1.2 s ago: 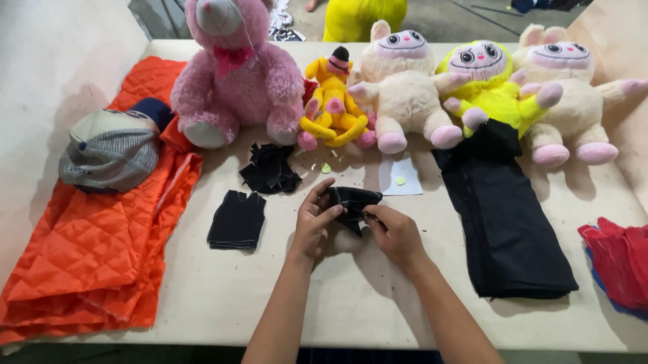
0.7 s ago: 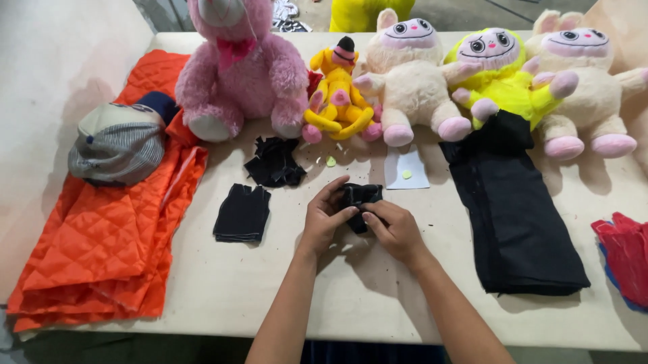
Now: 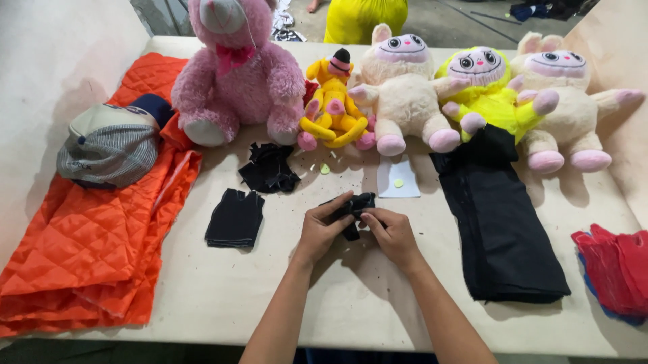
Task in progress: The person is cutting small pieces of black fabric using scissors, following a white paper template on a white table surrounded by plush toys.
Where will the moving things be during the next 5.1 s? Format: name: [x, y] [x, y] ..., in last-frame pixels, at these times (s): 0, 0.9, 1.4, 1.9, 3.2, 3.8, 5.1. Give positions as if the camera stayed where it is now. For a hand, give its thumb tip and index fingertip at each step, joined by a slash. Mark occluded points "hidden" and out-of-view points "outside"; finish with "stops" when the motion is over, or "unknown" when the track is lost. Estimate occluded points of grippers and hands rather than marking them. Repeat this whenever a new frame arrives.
left hand: [357, 220]/[352, 191] [359, 220]/[356, 192] [356, 223]/[356, 193] [355, 227]/[357, 197] [356, 228]/[354, 193] [355, 222]/[343, 182] [356, 223]/[341, 182]

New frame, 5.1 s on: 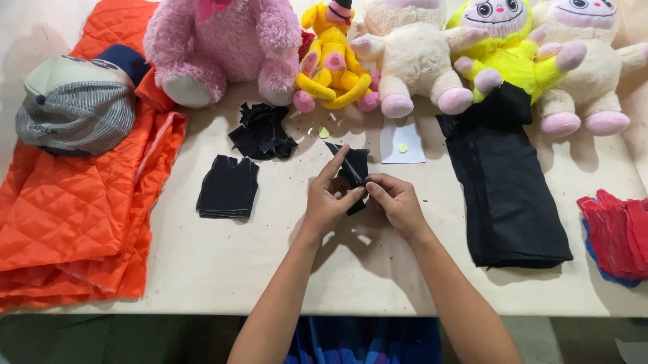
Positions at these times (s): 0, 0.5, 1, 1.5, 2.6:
left hand: [359, 193]/[343, 148] [360, 192]/[337, 146] [361, 191]/[338, 144] [366, 194]/[345, 146] [375, 200]/[358, 145]

